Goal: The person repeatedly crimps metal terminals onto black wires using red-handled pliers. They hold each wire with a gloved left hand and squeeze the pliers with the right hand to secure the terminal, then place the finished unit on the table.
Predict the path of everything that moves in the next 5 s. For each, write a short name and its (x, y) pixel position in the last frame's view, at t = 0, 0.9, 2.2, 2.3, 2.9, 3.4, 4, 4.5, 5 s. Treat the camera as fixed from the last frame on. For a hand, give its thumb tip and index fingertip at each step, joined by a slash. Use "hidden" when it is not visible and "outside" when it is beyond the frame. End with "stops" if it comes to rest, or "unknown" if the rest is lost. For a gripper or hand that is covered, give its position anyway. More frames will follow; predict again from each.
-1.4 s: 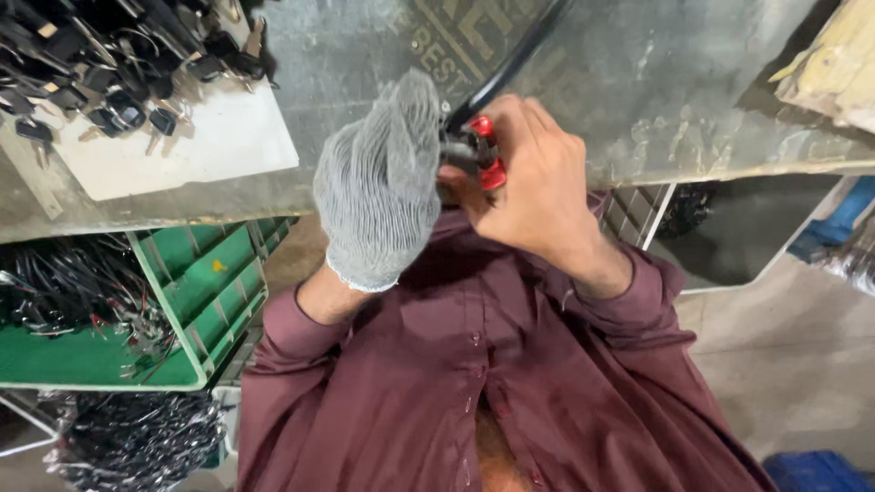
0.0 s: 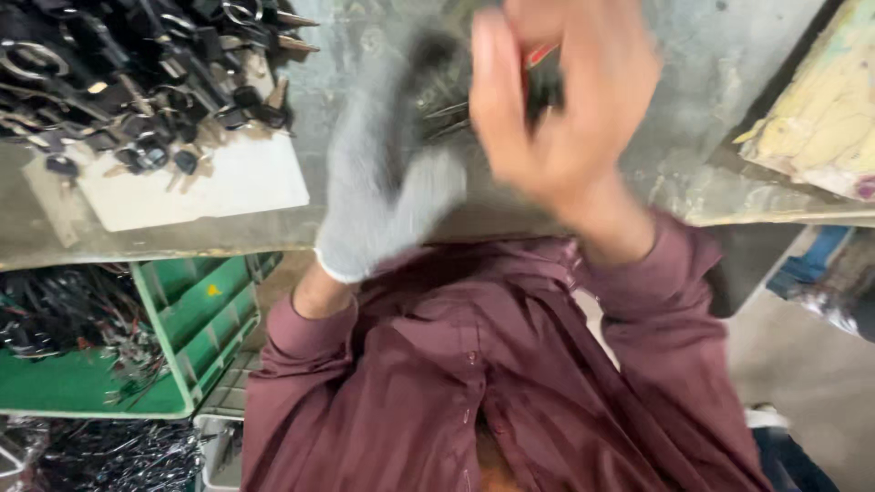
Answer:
red-handled pliers: hidden (513, 97) (513, 97) (513, 97) (513, 97) (513, 97) (513, 97) (513, 97) (511, 115)
black ignition switch with cable: (427, 68) (542, 194) (453, 131) (463, 135) (466, 155) (456, 165) (442, 161) (441, 159) (415, 143)
left hand: (461, 157)/(409, 52) (388, 208)/(372, 130) (450, 135)/(448, 103) (454, 135)/(450, 111) (465, 164)/(452, 142) (464, 177)/(452, 129) (461, 203)/(467, 152) (452, 190)/(458, 172) (425, 176)/(420, 144)

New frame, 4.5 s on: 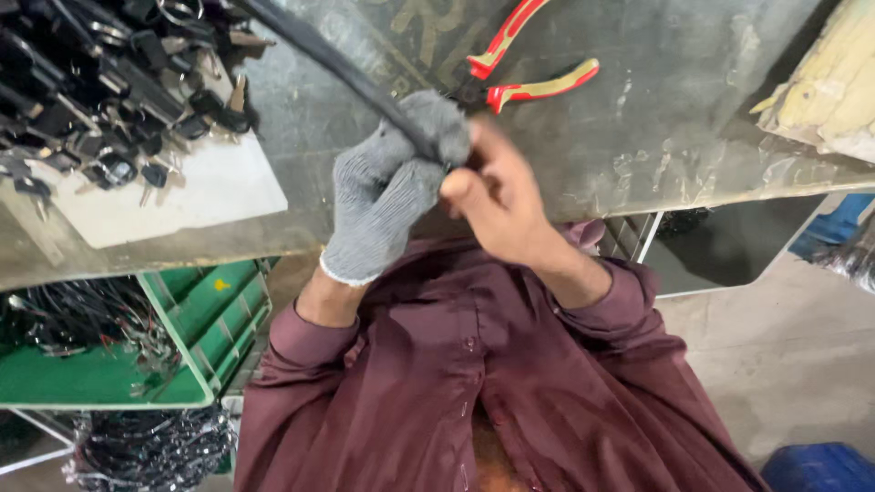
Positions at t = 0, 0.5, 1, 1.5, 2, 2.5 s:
red-handled pliers: (498, 82) (500, 93) (514, 149) (501, 160) (492, 170) (477, 171)
black ignition switch with cable: (427, 148) (395, 134) (448, 192) (446, 201) (435, 172) (423, 155)
left hand: (439, 182)/(444, 162) (409, 170)/(401, 135) (424, 205)/(430, 134) (454, 247)/(432, 128) (443, 198)/(405, 131) (429, 197)/(394, 121)
right hand: (458, 181)/(442, 147) (479, 130)/(510, 48) (475, 138)/(484, 117) (453, 159)/(488, 132) (475, 169)/(497, 146) (452, 181)/(481, 150)

